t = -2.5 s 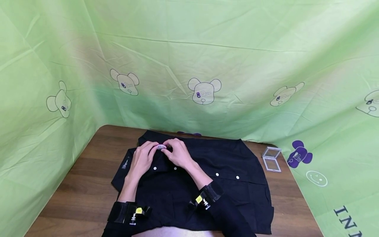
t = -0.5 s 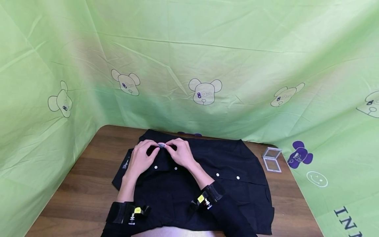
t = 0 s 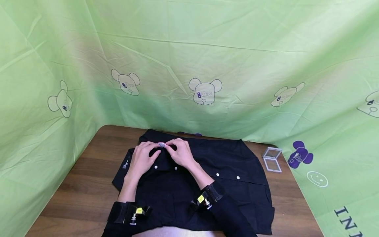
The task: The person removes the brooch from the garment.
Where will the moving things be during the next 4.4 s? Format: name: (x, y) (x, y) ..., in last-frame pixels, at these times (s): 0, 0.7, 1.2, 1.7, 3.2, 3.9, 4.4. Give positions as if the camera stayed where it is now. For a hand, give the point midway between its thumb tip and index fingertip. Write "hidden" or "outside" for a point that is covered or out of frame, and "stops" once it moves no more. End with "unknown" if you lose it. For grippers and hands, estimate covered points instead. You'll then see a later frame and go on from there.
round red and black brooch with white back: (162, 145) (161, 146) (162, 146) (168, 142) (199, 150) (208, 148) (213, 144)
left hand: (163, 150) (163, 151) (162, 151) (162, 151) (184, 155) (187, 153) (203, 146)
right hand: (167, 146) (167, 147) (168, 147) (173, 144) (206, 153) (215, 150) (221, 147)

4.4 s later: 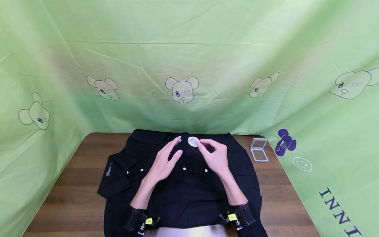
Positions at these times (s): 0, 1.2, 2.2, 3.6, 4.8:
round red and black brooch with white back: (194, 142) (191, 153) (190, 151) (193, 154) (190, 155)
left hand: (184, 145) (190, 153) (189, 152) (192, 156) (189, 154)
right hand: (202, 144) (199, 152) (195, 154) (198, 156) (196, 154)

